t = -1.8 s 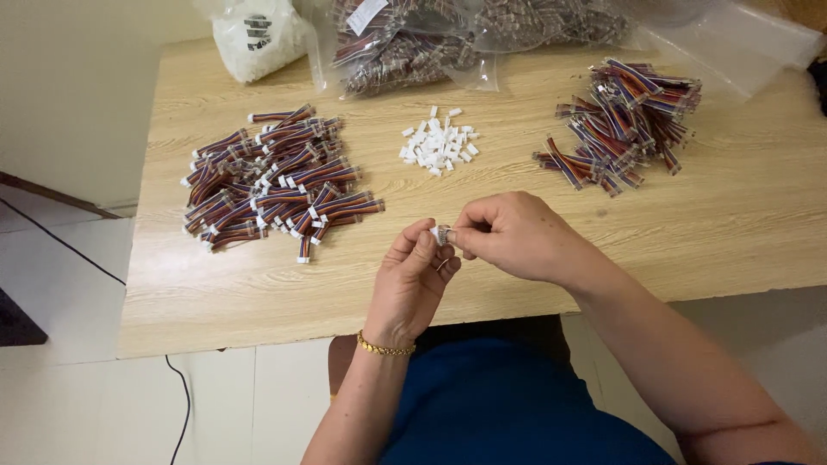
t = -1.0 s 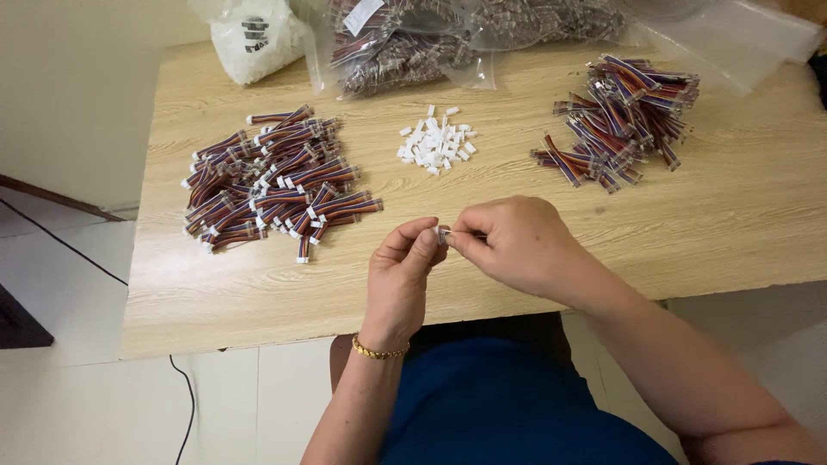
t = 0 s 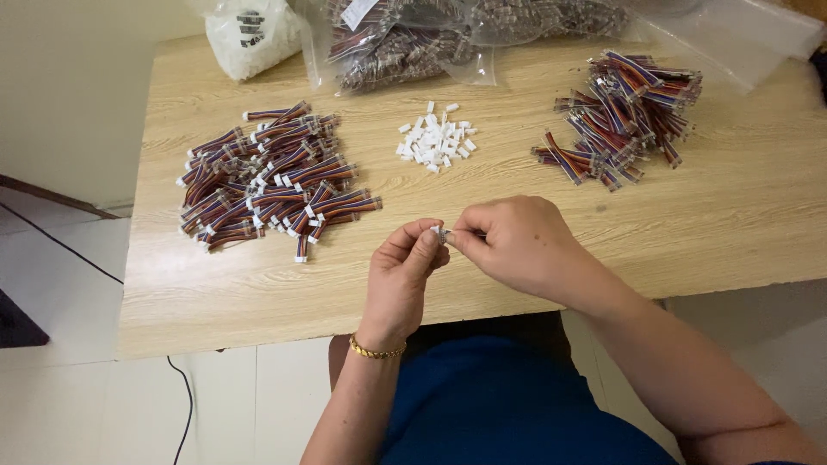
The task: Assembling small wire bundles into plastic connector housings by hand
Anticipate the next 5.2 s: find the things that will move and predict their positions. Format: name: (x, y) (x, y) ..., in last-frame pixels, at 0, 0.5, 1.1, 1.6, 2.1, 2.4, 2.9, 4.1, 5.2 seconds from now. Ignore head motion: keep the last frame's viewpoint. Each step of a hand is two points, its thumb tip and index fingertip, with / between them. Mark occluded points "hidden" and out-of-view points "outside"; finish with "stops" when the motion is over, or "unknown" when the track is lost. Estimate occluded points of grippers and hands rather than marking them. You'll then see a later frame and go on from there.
white plastic connector housing: (435, 232) (434, 237) (435, 232) (446, 231) (439, 225) (444, 227) (443, 229) (440, 225) (428, 218)
left hand: (432, 233)/(438, 224) (426, 234)/(439, 229) (430, 232)/(437, 224) (442, 231)/(445, 222) (437, 226)/(437, 215) (442, 230)/(445, 220) (438, 229)/(444, 221) (439, 224)/(442, 217) (422, 216)/(429, 210)
right hand: (460, 233)/(469, 245) (459, 238)/(468, 247) (459, 234)/(472, 245) (464, 232)/(475, 241) (458, 228)/(465, 234) (461, 233)/(472, 242) (463, 238)/(468, 248) (463, 227)/(467, 235) (476, 199)/(470, 212)

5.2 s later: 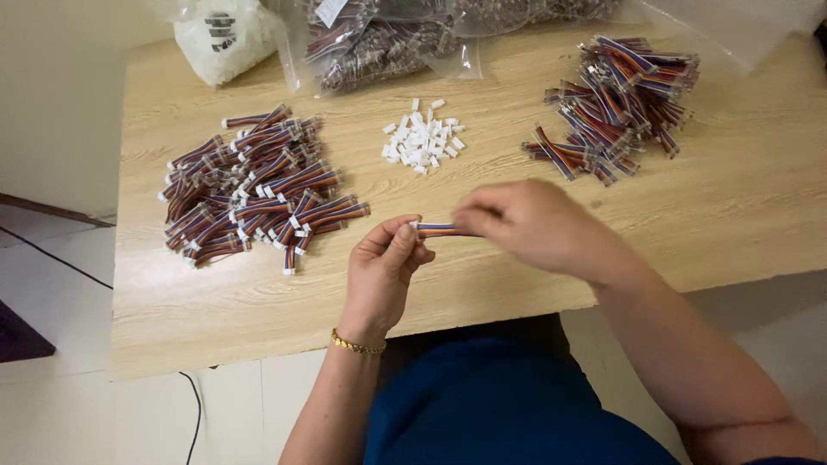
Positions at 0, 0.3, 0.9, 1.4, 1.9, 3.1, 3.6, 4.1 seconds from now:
multicolored ribbon wire bundle: (452, 230) (433, 203) (349, 199) stops
white plastic connector housing: (415, 227) (385, 207) (349, 210) (320, 213) stops
multicolored ribbon wire bundle: hidden hidden hidden (618, 131) (493, 201) (481, 243) (481, 246) (490, 242)
multicolored ribbon wire bundle: (553, 154) (553, 154) (556, 150) (538, 178) stops
left hand: (409, 227)/(416, 220) (382, 209)/(386, 204) (333, 198)/(318, 179) (454, 208)/(451, 187) (485, 212)/(492, 212) (459, 275)/(468, 269) (481, 262)/(488, 260) (467, 268)/(478, 273)
right hand: (460, 213)/(456, 226) (550, 171)/(546, 169) (563, 174)/(582, 166) (608, 122)/(605, 124) (500, 200)/(495, 176) (506, 216)/(502, 186) (483, 238)/(472, 214) (510, 218)/(505, 183)

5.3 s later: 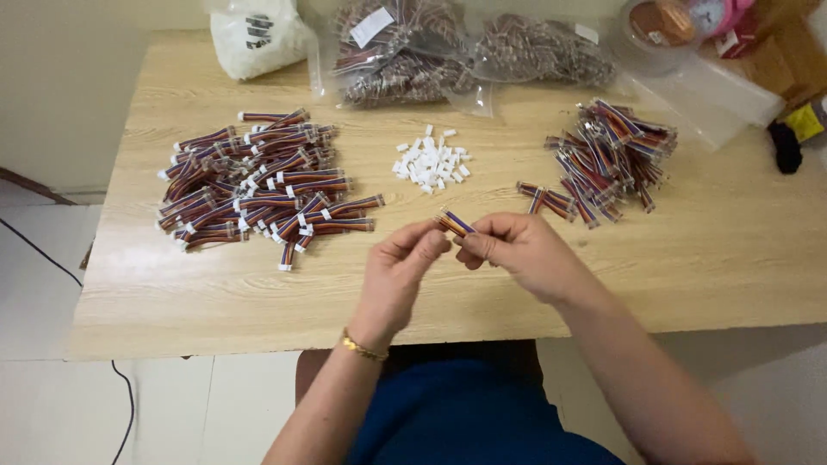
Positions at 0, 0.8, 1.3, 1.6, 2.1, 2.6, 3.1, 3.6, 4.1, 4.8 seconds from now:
multicolored ribbon wire bundle: (465, 232) (476, 250) (483, 239) (481, 248) (474, 255) (478, 260) (472, 267) (471, 263) (463, 258) (464, 258)
left hand: (439, 238)/(442, 224) (475, 244)/(480, 243) (498, 267)/(489, 246) (487, 269)/(487, 265) (475, 272)/(479, 271) (454, 260)/(452, 243) (457, 245)/(460, 252) (460, 250)/(466, 243) (446, 237)/(453, 231) (404, 234)/(440, 231)
right hand: (459, 241)/(459, 249) (467, 265)/(467, 271) (475, 237)/(470, 234) (473, 240)/(470, 246) (465, 246)/(461, 249) (465, 248)/(465, 253) (456, 264)/(455, 269) (457, 271)/(451, 270) (446, 255)/(439, 255) (455, 252)/(454, 261)

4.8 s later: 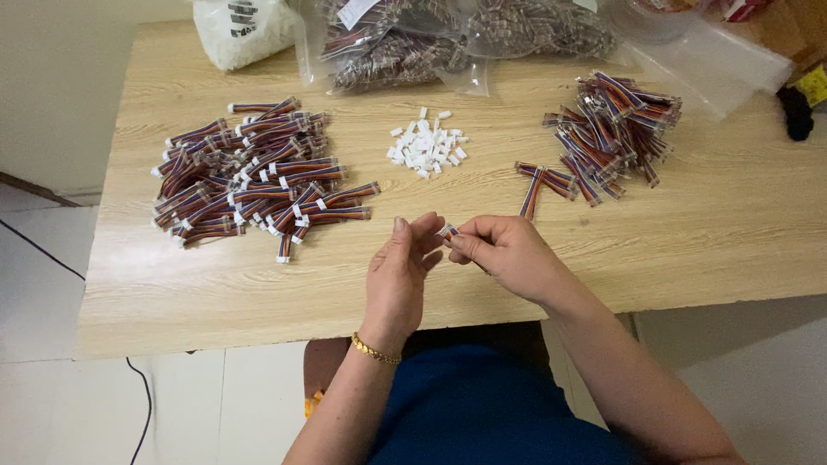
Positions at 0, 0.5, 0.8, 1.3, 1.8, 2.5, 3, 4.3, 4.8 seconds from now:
multicolored ribbon wire bundle: (460, 243) (482, 244) (503, 250) (509, 238) (480, 248) (458, 271) stops
white plastic connector housing: hidden hidden hidden hidden (437, 242) (432, 267) (431, 266) (434, 270) (434, 273)
left hand: (398, 221)/(435, 216) (422, 224)/(425, 214) (411, 192)/(409, 179) (424, 183)/(417, 170) (435, 240)/(438, 237) (421, 258)/(430, 254) (422, 265)/(430, 250) (429, 273)/(435, 257) (428, 274)/(433, 258)
right hand: (451, 237)/(450, 246) (474, 241)/(469, 246) (492, 241)/(493, 252) (497, 230)/(497, 241) (475, 247)/(471, 256) (452, 273)/(450, 279) (454, 273)/(452, 281) (457, 279)/(458, 288) (453, 281)/(458, 289)

